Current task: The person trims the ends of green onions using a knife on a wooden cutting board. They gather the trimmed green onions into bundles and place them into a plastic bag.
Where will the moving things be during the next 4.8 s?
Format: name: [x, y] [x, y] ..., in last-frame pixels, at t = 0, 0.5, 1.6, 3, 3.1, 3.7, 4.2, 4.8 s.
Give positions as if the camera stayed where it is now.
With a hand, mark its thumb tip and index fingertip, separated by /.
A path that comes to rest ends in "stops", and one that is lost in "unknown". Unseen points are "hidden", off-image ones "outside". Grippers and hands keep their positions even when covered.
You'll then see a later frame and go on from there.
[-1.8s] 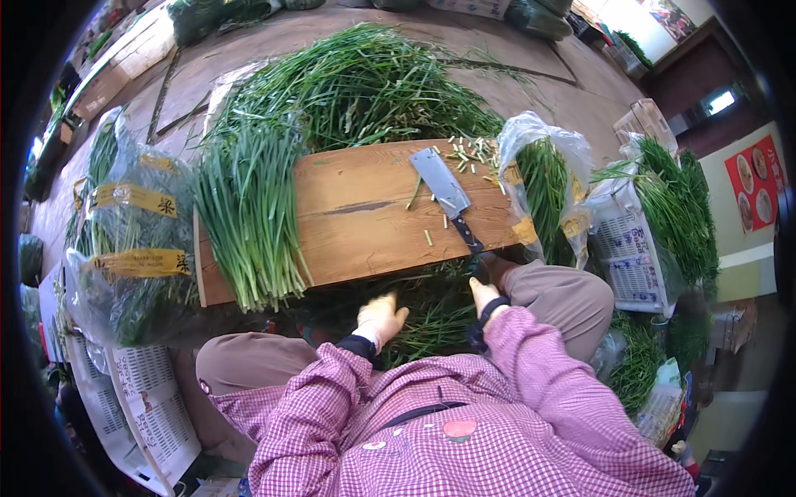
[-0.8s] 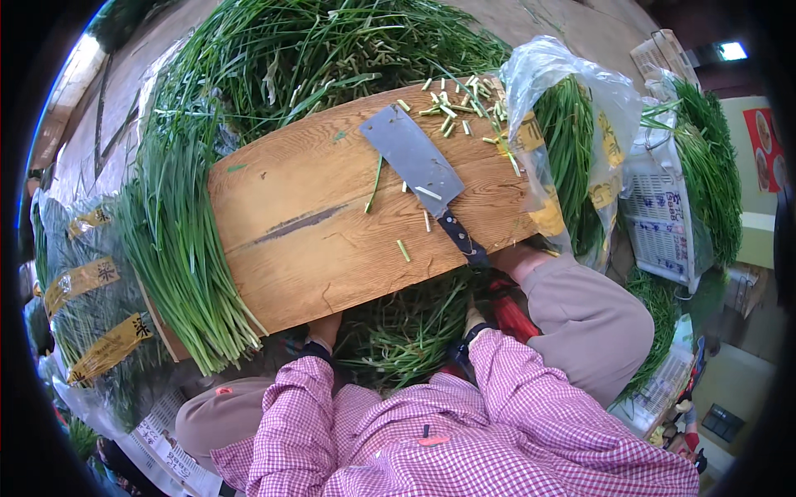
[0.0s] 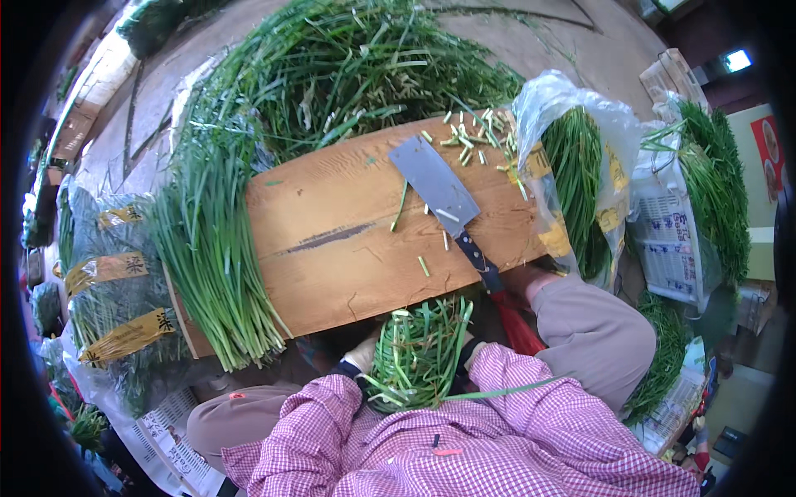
cleaver with black handle: [443, 199] [443, 199] [443, 199] [399, 104] [373, 154] [472, 75] [438, 169] [441, 173]
clump of green onion leaf scraps: [418, 354] [444, 369] [392, 37] hidden hidden hidden hidden hidden
left hand: [395, 326]/[409, 328] [405, 334]/[432, 347] [291, 147]/[288, 136] [389, 321]/[394, 306] [396, 331]/[402, 314] [414, 351]/[414, 331] [413, 346]/[414, 326] [99, 327]/[104, 298]
right hand: [454, 329]/[454, 336] [458, 315]/[450, 317] [485, 164]/[496, 152] [423, 153]/[420, 137] [419, 192]/[409, 168] [475, 112]/[483, 96] [462, 217]/[465, 186] unknown

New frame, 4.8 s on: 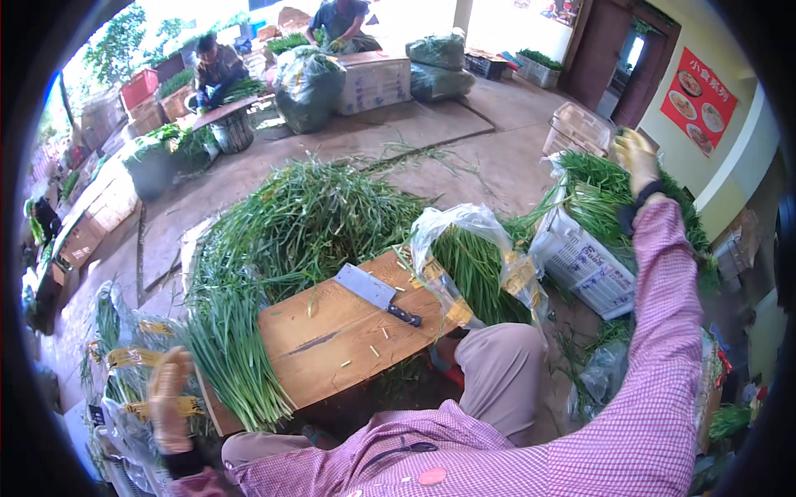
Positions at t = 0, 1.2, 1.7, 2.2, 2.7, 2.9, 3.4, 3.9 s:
bunch of green onions: hidden hidden hidden hidden [455, 272] [458, 270] [469, 272] [453, 291]
right hand: [628, 134]/[623, 129] [698, 81]/[699, 69] [473, 260]/[473, 251] [457, 231]/[474, 222] [442, 240]/[443, 231] [447, 241]/[449, 236] [460, 275]/[460, 241] [450, 312]/[441, 273]

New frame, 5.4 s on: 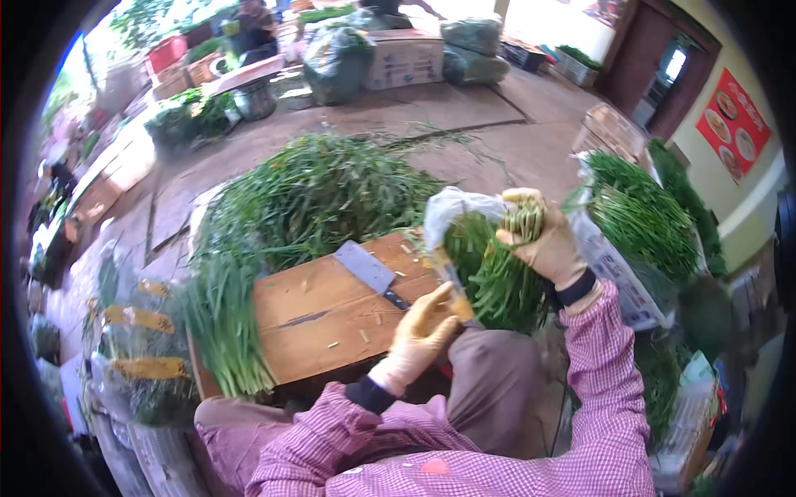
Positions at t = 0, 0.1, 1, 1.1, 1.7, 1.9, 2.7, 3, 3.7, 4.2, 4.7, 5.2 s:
cleaver with black handle: [373, 273] [373, 273] [373, 273] [373, 273] [373, 273] [373, 273] [373, 273] [374, 274] [372, 294] [375, 293] [382, 290] [363, 303]
bunch of green onions: [510, 276] [492, 277] [396, 316] [397, 322] [344, 346] [344, 345] [282, 323] [289, 347] [287, 350] stops
left hand: [448, 323]/[440, 290] [461, 318]/[450, 280] [368, 361]/[362, 357] [356, 358]/[348, 354] [387, 371]/[322, 311] [374, 364]/[324, 311] [321, 322]/[305, 282] [329, 352]/[310, 307] [339, 349]/[312, 303] [339, 347]/[312, 302] [335, 343]/[311, 304] [352, 350]/[317, 301]
right hand: [503, 233]/[512, 199] [484, 242]/[493, 208] [416, 217]/[407, 166] [410, 225]/[399, 174] [322, 305]/[318, 271] [326, 299]/[322, 277] [337, 283]/[329, 277] [392, 292]/[405, 274] [369, 320]/[393, 284] [364, 338]/[382, 300] [392, 320]/[400, 308] [383, 337]/[388, 324]

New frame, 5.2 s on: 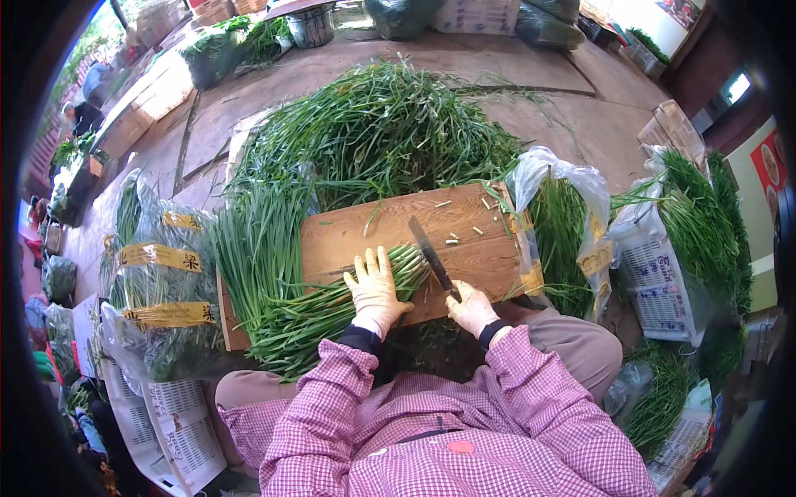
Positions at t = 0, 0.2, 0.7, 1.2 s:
cleaver with black handle: [432, 257] [433, 251] [423, 265] [438, 283]
right hand: [446, 297]/[451, 282] [453, 292]/[457, 278] [447, 302]/[452, 297] [449, 314]/[453, 311]

